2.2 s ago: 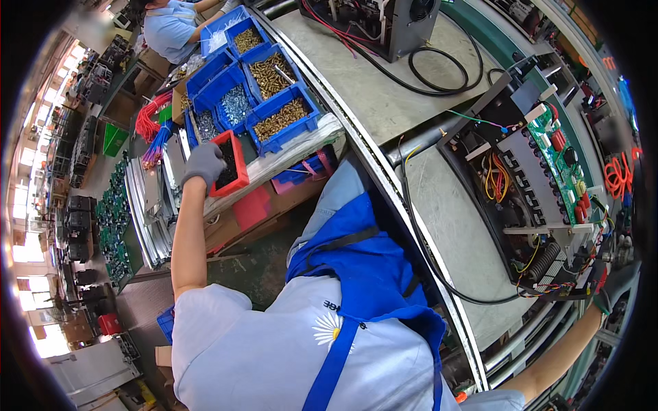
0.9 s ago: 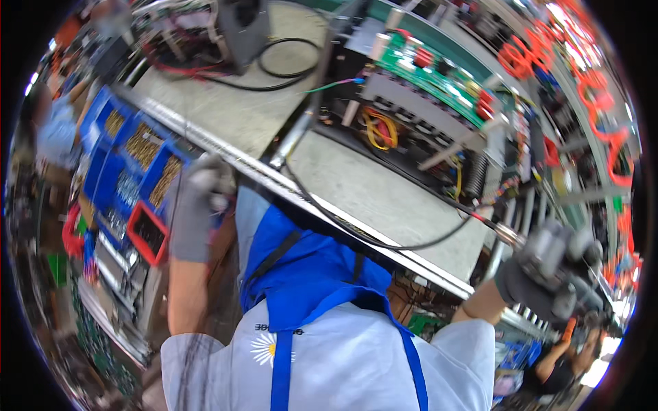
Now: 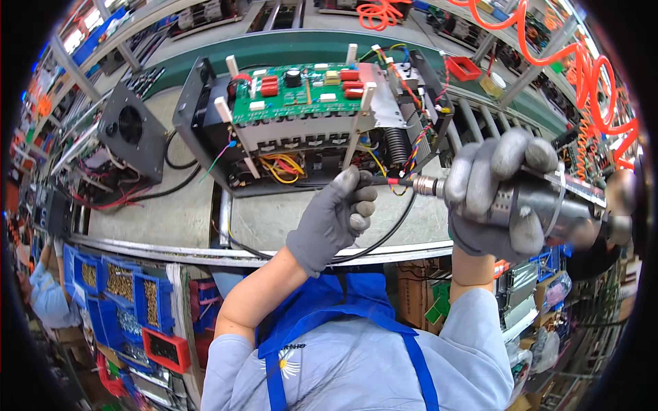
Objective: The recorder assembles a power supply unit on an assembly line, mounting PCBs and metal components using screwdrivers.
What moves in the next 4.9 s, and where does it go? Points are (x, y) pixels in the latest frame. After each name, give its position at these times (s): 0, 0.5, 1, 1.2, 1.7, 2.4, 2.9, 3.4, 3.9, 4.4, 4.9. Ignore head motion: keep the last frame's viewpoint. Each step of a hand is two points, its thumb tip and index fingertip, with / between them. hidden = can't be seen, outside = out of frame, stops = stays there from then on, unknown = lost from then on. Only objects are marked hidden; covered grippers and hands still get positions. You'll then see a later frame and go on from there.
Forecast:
silver pneumatic screwdriver: (524, 202) (436, 2) outside outside (425, 5) (439, 210) hidden hidden hidden hidden hidden
left hand: (343, 169)/(364, 176) (334, 190)/(362, 201) (312, 221)/(333, 228) (314, 227)/(335, 233) (290, 243)/(313, 246) (239, 245)/(258, 239) (161, 295)/(158, 287) outside outside outside outside
right hand: (522, 231)/(538, 137) outside outside outside outside (430, 210)/(439, 210) (439, 142)/(446, 117) (233, 229)/(211, 214) (215, 247)/(201, 238) (194, 279)/(180, 275) (188, 304)/(177, 297)

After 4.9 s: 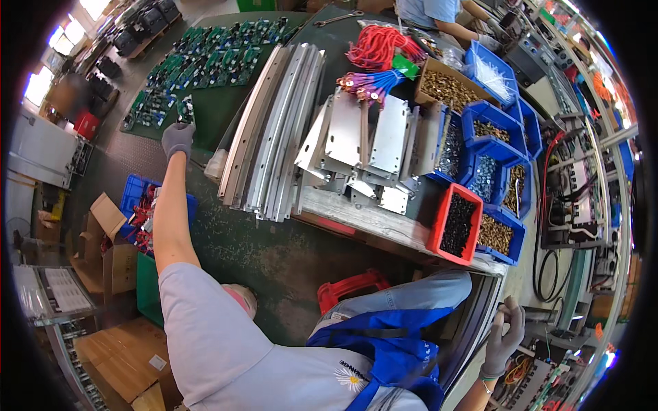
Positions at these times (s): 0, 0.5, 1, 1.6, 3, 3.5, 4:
narrow green circuit board: (185, 111) (482, 131) (539, 409) outside outside outside outside
left hand: (192, 124)/(188, 127) (398, 213)/(391, 200) (512, 396)/(518, 382) (502, 409)/(505, 399) (497, 399)/(482, 398) (495, 398)/(480, 397) (498, 395)/(485, 392)
right hand: (504, 316)/(510, 302) (512, 329)/(534, 293) (532, 405)/(537, 385) outside outside stops

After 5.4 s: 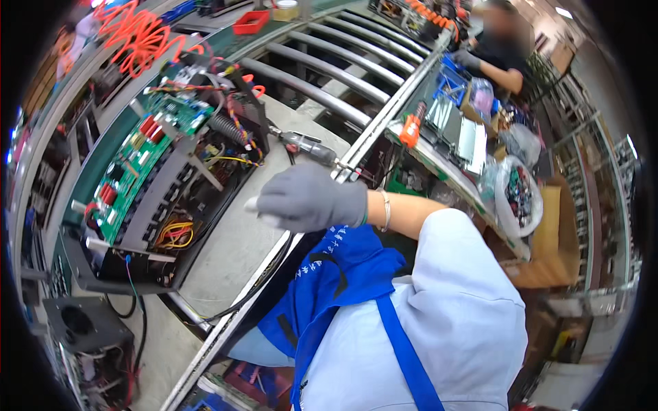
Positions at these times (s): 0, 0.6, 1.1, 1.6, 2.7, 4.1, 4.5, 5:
orange and black electric screwdriver: (413, 125) (409, 133) (411, 122) (452, 102) outside (168, 29) (163, 33) (157, 39)
left hand: (142, 234)/(139, 225) (123, 324)/(119, 314) (190, 240)/(196, 226) (262, 186)/(274, 175) (245, 198)/(248, 181) (217, 120)/(228, 125) (212, 115)/(222, 121) (209, 120)/(219, 124)
right hand: (271, 219)/(256, 209) (419, 136)/(404, 118) (414, 129)/(406, 103) (498, 91)/(469, 42) unknown

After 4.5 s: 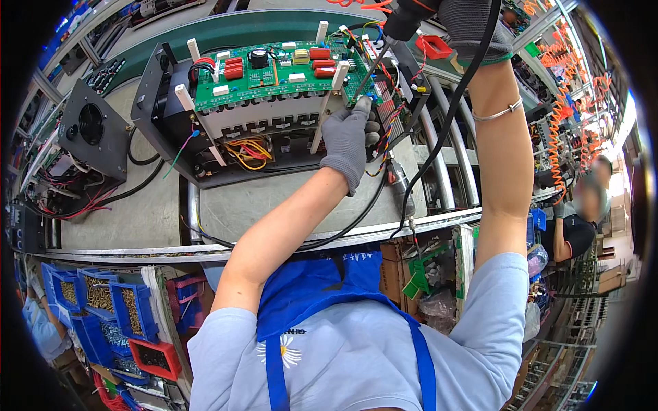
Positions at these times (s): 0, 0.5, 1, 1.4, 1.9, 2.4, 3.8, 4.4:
orange and black electric screwdriver: (420, 14) (413, 14) (547, 237) (506, 262) (514, 249) (559, 104) outside outside
left hand: (368, 99)/(369, 110) (361, 100)/(364, 110) (326, 164)/(342, 172) (322, 167)/(337, 177) (323, 146)/(341, 169) (336, 28)/(328, 29) (342, 38)/(329, 39) (344, 37)/(328, 40)

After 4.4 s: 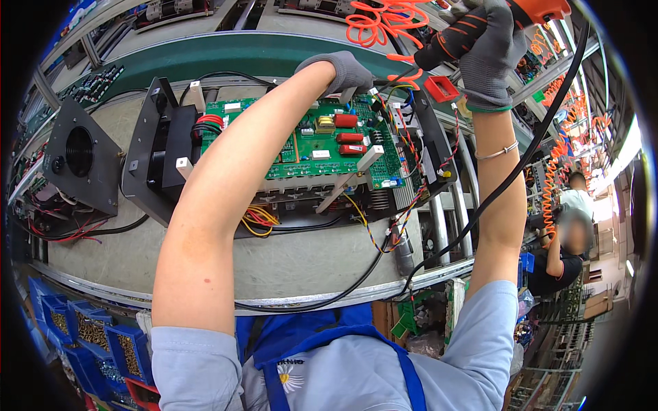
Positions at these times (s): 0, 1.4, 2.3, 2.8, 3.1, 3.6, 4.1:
orange and black electric screwdriver: (481, 27) (536, 95) (490, 334) (485, 341) (481, 344) (484, 339) (486, 339)
handful of small black screws: hidden hidden (304, 252) (273, 276) (298, 267) (303, 268) (303, 270)
left hand: (365, 88)/(346, 88) (313, 91)/(340, 82) (286, 248)/(300, 244) (270, 261)/(280, 258) (284, 263)/(292, 255) (291, 271)/(303, 260) (291, 261)/(307, 263)
right hand: outside (620, 111)/(599, 63) (516, 360)/(543, 301) (509, 373)/(539, 311) (499, 374)/(529, 304) (503, 368)/(531, 303) (506, 368)/(533, 309)

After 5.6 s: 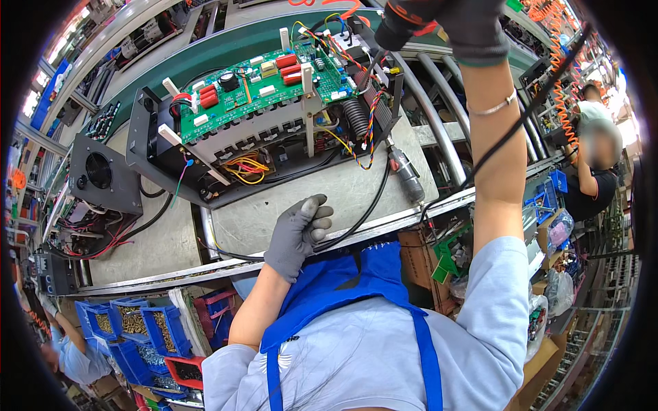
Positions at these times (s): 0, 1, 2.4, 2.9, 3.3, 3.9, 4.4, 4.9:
orange and black electric screwdriver: (427, 12) (509, 56) outside outside outside outside outside hidden
left hand: (310, 198)/(322, 201) (282, 165)/(302, 163) (286, 153)/(319, 155) (263, 203)/(284, 200) (268, 203)/(288, 202) (272, 204)/(291, 203) (266, 214)/(284, 212) (292, 226)/(309, 226)

